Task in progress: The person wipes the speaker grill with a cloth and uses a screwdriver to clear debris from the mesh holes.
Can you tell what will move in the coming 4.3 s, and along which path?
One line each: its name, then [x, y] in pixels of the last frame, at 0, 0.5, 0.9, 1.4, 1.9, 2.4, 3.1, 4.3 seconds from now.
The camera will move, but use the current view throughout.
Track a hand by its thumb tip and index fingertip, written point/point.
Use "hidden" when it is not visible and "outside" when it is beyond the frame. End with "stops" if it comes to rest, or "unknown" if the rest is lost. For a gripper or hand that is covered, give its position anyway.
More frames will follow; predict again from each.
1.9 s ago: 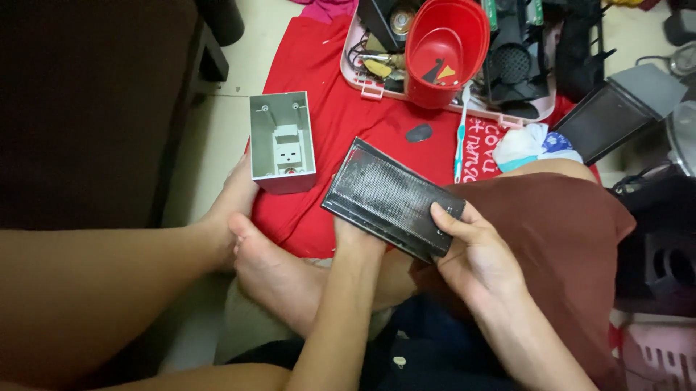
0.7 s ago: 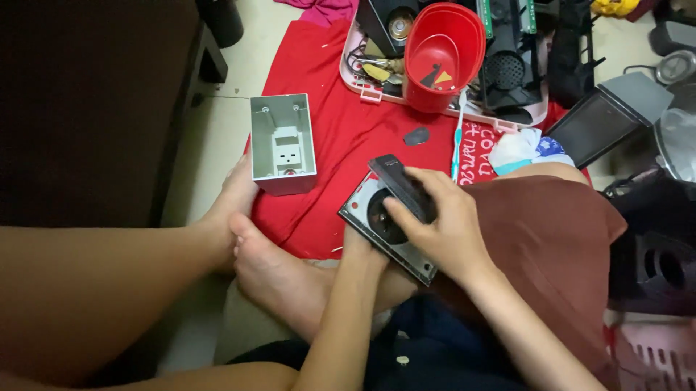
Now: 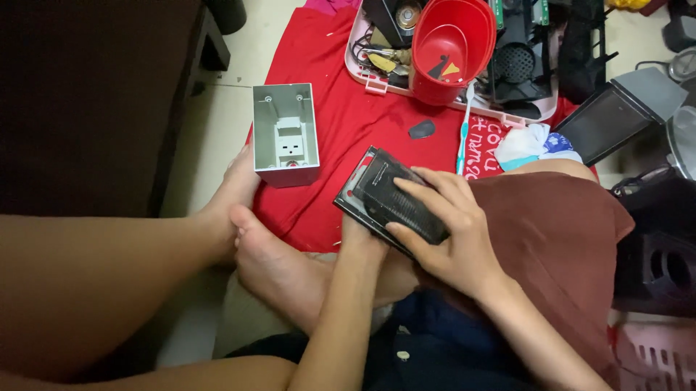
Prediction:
black mesh speaker grille: [400, 199] [405, 200] [390, 200] [393, 199] [390, 198] [396, 192] [425, 192] [399, 186]
speaker front panel with driver: [387, 206] [393, 203] [395, 205] [393, 204] [387, 202] [394, 197] [424, 195] [399, 188]
left hand: [323, 201]/[345, 193] [322, 206]/[343, 198] [323, 209]/[343, 202] [329, 210]/[348, 204] [331, 208]/[350, 203] [345, 176]/[369, 173] [369, 169]/[370, 168] [346, 171]/[347, 177]
right hand: [389, 226]/[395, 182] [387, 227]/[400, 182] [378, 225]/[388, 183] [368, 226]/[377, 186] [369, 225]/[372, 186] [416, 194]/[458, 147] [453, 177]/[464, 158] [442, 198]/[448, 185]

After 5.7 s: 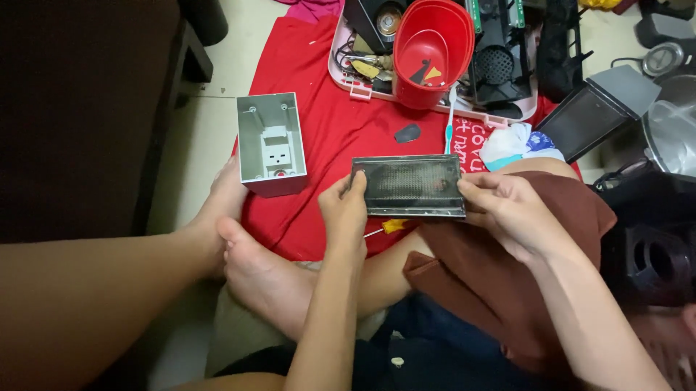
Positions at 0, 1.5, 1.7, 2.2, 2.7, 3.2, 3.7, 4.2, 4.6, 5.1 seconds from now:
black mesh speaker grille: [408, 184] [418, 201] [417, 202] [403, 180] [409, 180] [418, 175] [412, 187] [362, 172] [352, 169] [350, 170]
speaker front panel with driver: [408, 189] [418, 204] [417, 205] [403, 183] [409, 183] [418, 177] [412, 189] [362, 174] [352, 171] [350, 172]
yellow-handled screwdriver: [390, 226] [390, 226] [390, 226] [390, 226] [390, 226] [390, 226] [390, 226] [390, 226] [390, 226] [378, 217]
left hand: [360, 171]/[355, 173] [380, 184]/[368, 183] [380, 183]/[368, 180] [351, 174]/[349, 169] [358, 175]/[353, 169] [399, 185]/[368, 167] [395, 196]/[362, 175] [351, 197]/[331, 199] [344, 198]/[326, 205] [342, 197]/[325, 205]
right hand: [459, 183]/[452, 180] [449, 234]/[434, 175] [438, 240]/[426, 171] [429, 201]/[437, 172] [439, 184]/[440, 176] [444, 196]/[452, 168] [436, 195]/[445, 183] [390, 157]/[392, 143] [406, 202]/[405, 196] [392, 224]/[388, 212]

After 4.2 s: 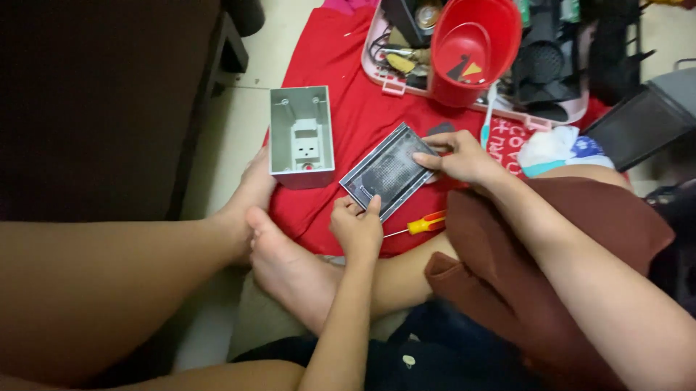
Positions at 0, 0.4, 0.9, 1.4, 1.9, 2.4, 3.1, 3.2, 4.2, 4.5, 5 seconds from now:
yellow-handled screwdriver: [413, 228] [413, 228] [405, 224] [465, 160] [448, 113] [452, 140] [428, 168] [427, 169] [418, 203] [420, 196] [435, 188]
left hand: [378, 197]/[358, 198] [370, 197]/[352, 204] [369, 197]/[351, 203] [368, 197]/[351, 205] [380, 203]/[358, 210] [380, 201]/[363, 212] [385, 204]/[368, 216] [385, 204]/[368, 216] [376, 205]/[375, 219] stops
right hand: [421, 158]/[424, 143] [435, 205]/[434, 199] [418, 226]/[415, 214] [453, 185]/[452, 172] [421, 125]/[432, 116] [425, 138]/[443, 126] [407, 164]/[407, 155] [407, 163]/[410, 156] [402, 205]/[401, 206] [404, 199]/[403, 196] [425, 186]/[414, 186]

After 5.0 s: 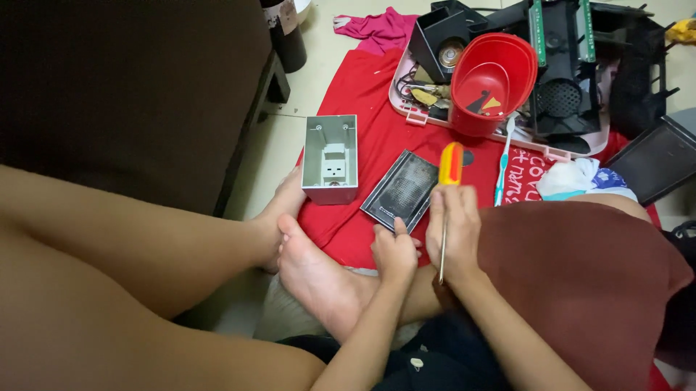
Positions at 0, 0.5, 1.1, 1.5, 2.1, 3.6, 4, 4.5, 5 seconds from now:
yellow-handled screwdriver: [447, 195] [433, 187] [433, 171] [427, 182] [418, 171] [451, 116] [420, 155] [400, 165] [407, 168]
right hand: [438, 193]/[429, 194] [423, 173]/[418, 175] [432, 144]/[432, 167] [418, 156]/[433, 175] [411, 146]/[418, 160] [437, 100]/[443, 120] [409, 133]/[422, 148] [391, 161]/[402, 169] [400, 157]/[410, 165]

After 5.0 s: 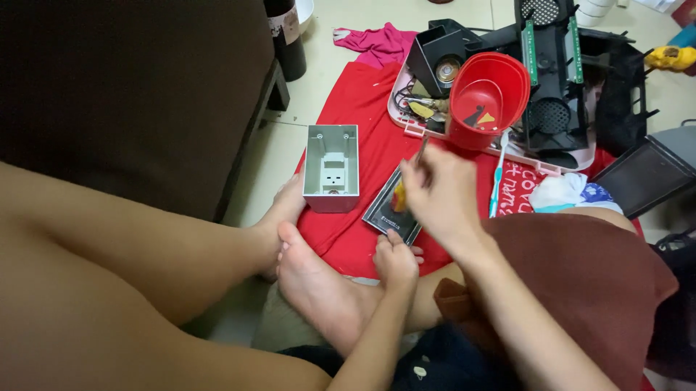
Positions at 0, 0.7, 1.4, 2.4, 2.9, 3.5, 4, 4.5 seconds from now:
yellow-handled screwdriver: [409, 178] [430, 155] [431, 158] [442, 156] [452, 144] [478, 118] [448, 186] [441, 195]
right hand: [403, 168]/[412, 175] [417, 164]/[424, 161] [417, 158]/[431, 159] [440, 143]/[429, 150] [470, 96]/[446, 122] [506, 62]/[475, 86] [491, 89]/[472, 106] [439, 194]/[440, 197]

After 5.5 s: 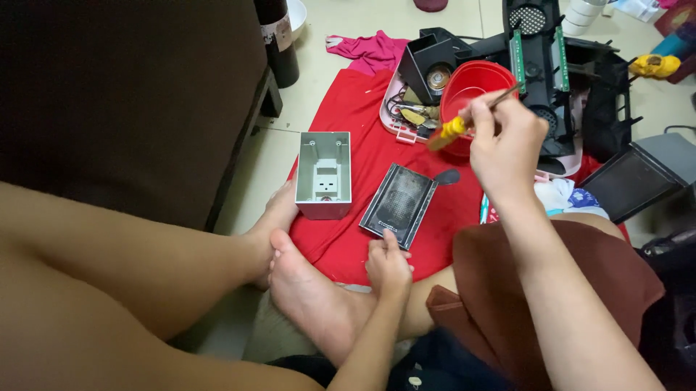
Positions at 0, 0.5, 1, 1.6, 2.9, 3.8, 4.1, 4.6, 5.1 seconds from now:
black mesh speaker grille: [398, 205] [398, 206] [399, 206] [399, 205] [397, 208] [399, 184] [403, 183] [403, 200] [402, 198]
speaker front panel with driver: [398, 207] [398, 208] [399, 208] [400, 207] [397, 210] [399, 185] [403, 185] [403, 202] [402, 200]
yellow-handled screwdriver: [465, 121] [456, 156] [455, 156] [454, 129] [432, 116] [455, 128] [430, 116] [432, 125] [434, 109]
left hand: [384, 232]/[395, 248] [394, 236]/[397, 251] [398, 235]/[398, 250] [398, 234]/[398, 250] [397, 239]/[402, 254] [436, 211]/[393, 162] [428, 211]/[384, 165] [421, 229]/[385, 181] [417, 228]/[383, 181]
right hand: [475, 99]/[460, 115] [460, 123]/[455, 134] [463, 124]/[452, 142] [461, 97]/[454, 114] [434, 93]/[424, 113] [444, 135]/[437, 132] [429, 125]/[421, 127] [434, 127]/[428, 136] [438, 106]/[437, 123]

